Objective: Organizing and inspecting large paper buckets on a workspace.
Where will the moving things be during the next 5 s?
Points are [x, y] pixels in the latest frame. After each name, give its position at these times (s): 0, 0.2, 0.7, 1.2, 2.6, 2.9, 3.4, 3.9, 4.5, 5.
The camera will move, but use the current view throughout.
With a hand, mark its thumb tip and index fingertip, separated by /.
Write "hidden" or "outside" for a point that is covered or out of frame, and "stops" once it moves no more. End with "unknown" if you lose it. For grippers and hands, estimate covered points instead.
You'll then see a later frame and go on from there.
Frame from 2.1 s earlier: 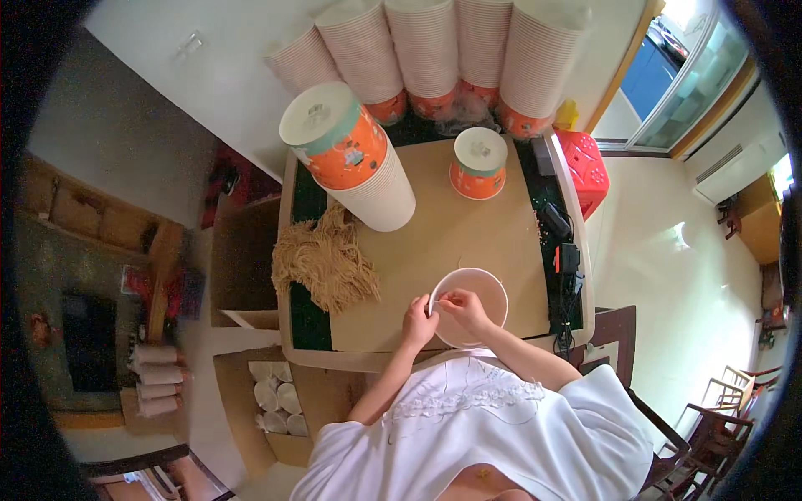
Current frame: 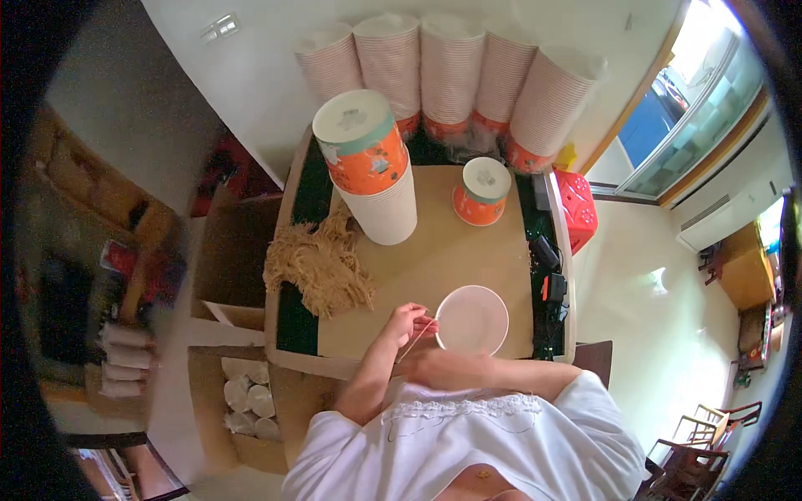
large orange paper bucket: [472, 322] [472, 322] [466, 335] stops
piece of jute twine: [417, 338] [418, 319] [438, 299] [443, 297] [438, 300] [437, 302] [436, 302] [432, 303] [433, 301] [427, 307]
left hand: [422, 307]/[425, 309] [426, 306]/[429, 308] [438, 300]/[440, 299] [442, 300]/[445, 301] [438, 307]/[438, 304] [430, 297]/[435, 300] [430, 299]/[432, 301] [427, 300]/[430, 299] [431, 301]/[431, 299] [422, 305]/[422, 305]
right hand: [429, 356]/[419, 350] [422, 327]/[420, 320] [442, 297]/[445, 297] [441, 285]/[451, 295] [445, 296]/[446, 296] [443, 298]/[445, 298] [445, 304]/[440, 301] [439, 299]/[440, 296] stops

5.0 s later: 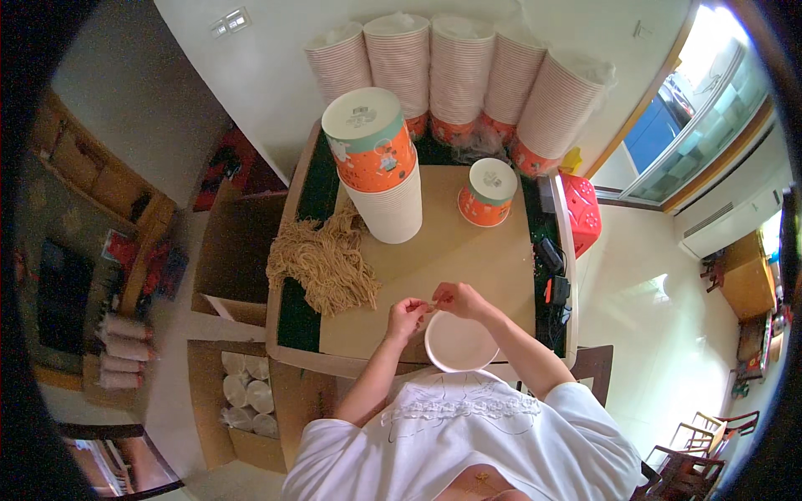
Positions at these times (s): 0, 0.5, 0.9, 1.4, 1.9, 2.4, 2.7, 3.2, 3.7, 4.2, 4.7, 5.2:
left hand: [425, 305]/[425, 305] [424, 307]/[422, 306] [425, 308]/[424, 308] [428, 308]/[427, 307] [434, 304]/[430, 298] [436, 301]/[436, 300] [430, 296]/[431, 293] [427, 295]/[431, 295] [427, 293]/[429, 295] [428, 295]/[430, 297] [426, 293]/[425, 294] [431, 286]/[435, 290]

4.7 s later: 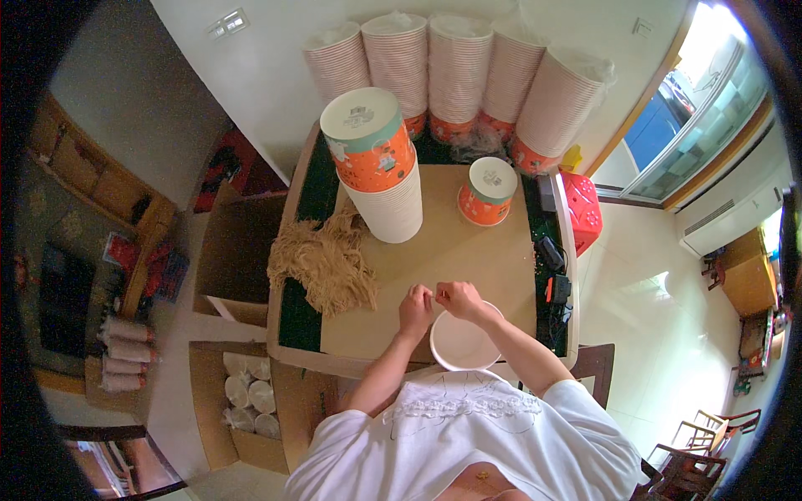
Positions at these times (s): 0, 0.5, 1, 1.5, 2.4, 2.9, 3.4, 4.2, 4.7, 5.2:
large orange paper bucket: [467, 337] [468, 337] [464, 332] [458, 330] [462, 336] [463, 340] [459, 339] [457, 336] [461, 337] [422, 312]
piece of jute twine: [434, 297] [437, 293] [448, 283] [441, 291] [452, 294] [454, 296] [456, 297] [459, 286] [461, 294] [458, 297]
left hand: [426, 294]/[425, 294] [431, 287]/[435, 290] [440, 277]/[440, 281] [425, 279]/[424, 279] [451, 285]/[450, 284] [449, 294]/[453, 285] [449, 294]/[449, 296] [458, 296]/[454, 298] [453, 306]/[451, 304] [464, 321]/[461, 318]
right hand: [439, 298]/[441, 297] [443, 293]/[444, 293] [447, 280]/[449, 285] [455, 289]/[455, 293] [452, 287]/[453, 296] [460, 302]/[458, 305] [460, 288]/[459, 292] [457, 269]/[458, 270] [482, 251]/[478, 255] [620, 214]/[617, 212]

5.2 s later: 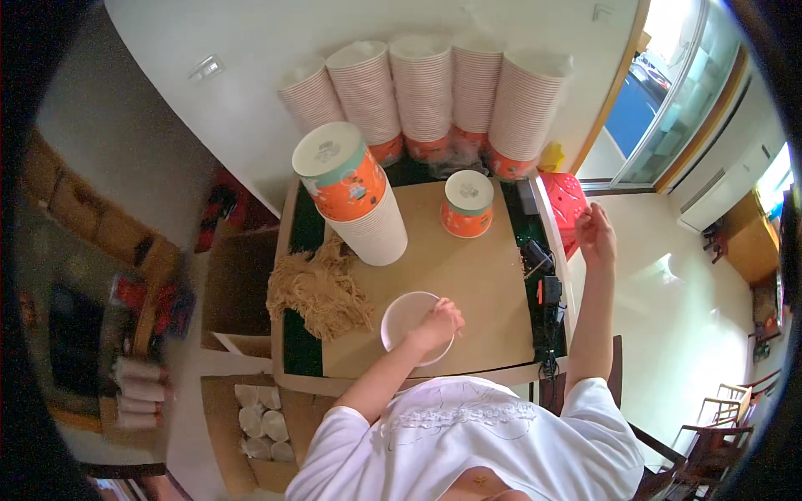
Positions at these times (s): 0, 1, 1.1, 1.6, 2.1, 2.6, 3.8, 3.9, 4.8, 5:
large orange paper bucket: [416, 327] [431, 333] [431, 333] [431, 333] [431, 333] [434, 331] [412, 277] [411, 276] [409, 272] [415, 275]
piece of jute twine: [446, 309] [431, 316] [432, 315] [428, 314] [428, 313] [398, 299] hidden hidden hidden hidden
left hand: [457, 332]/[454, 329] [428, 327]/[429, 318] [427, 327]/[428, 319] [426, 313]/[423, 315] [423, 311]/[424, 316] [397, 303]/[400, 301] [414, 318]/[410, 315] [413, 317]/[408, 315] [387, 320]/[372, 331] [395, 316]/[388, 320]
right hand: [597, 205]/[594, 204] [435, 317]/[434, 321] [434, 319]/[434, 322] [435, 316]/[437, 315] [434, 315]/[436, 316] [426, 308]/[429, 310] [459, 318]/[461, 316] [460, 318]/[462, 316] [471, 307]/[472, 304] [471, 309]/[471, 305]

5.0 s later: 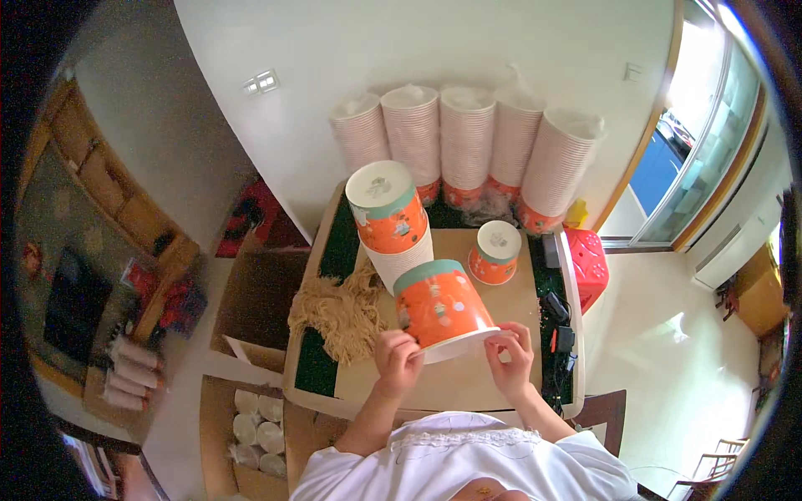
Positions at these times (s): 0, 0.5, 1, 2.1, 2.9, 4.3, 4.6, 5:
large orange paper bucket: [445, 311] [439, 311] [441, 312] [449, 328] [453, 334] [454, 322] stops
left hand: [422, 346]/[416, 349] [439, 349]/[438, 346] [442, 348]/[440, 342] [441, 341]/[447, 328] stops

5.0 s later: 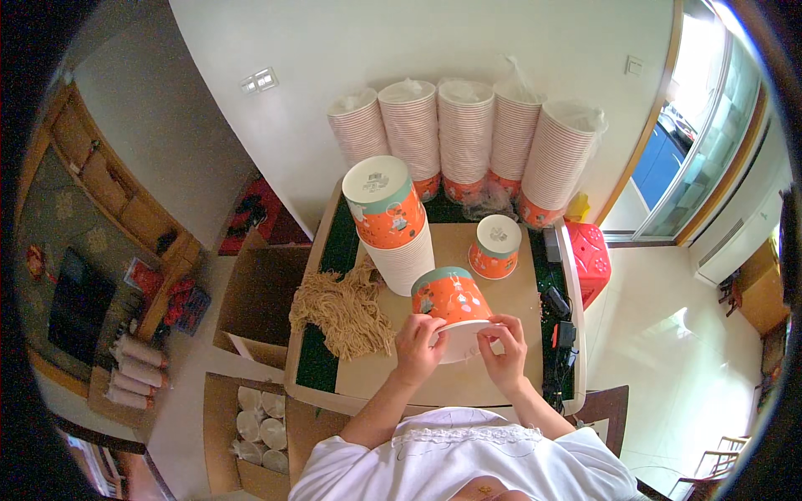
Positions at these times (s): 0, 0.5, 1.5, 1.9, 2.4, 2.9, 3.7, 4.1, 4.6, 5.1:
large orange paper bucket: [452, 313] [456, 317] [484, 338] [490, 331] [490, 329] [485, 329] [483, 329] [488, 330] [492, 355] [487, 356]
piece of jute twine: hidden hidden [531, 368] [521, 352] [519, 345] [513, 341] [514, 339] [513, 337] [511, 363] [507, 362]
left hand: [444, 332]/[441, 323] [443, 332]/[446, 315] [445, 326]/[444, 315] [447, 328]/[447, 315] [446, 328]/[447, 316] [441, 327]/[442, 316] [439, 326]/[441, 314] [448, 327]/[449, 316] [454, 351]/[455, 348] [431, 343]/[434, 343]
right hand: [483, 338]/[486, 334] [485, 336]/[488, 331] [469, 333]/[470, 329] [456, 324]/[457, 320] [453, 322]/[454, 320] [449, 322]/[451, 319] [449, 321]/[449, 318] [451, 323]/[451, 320] [462, 349]/[462, 351] [459, 363]/[462, 361]

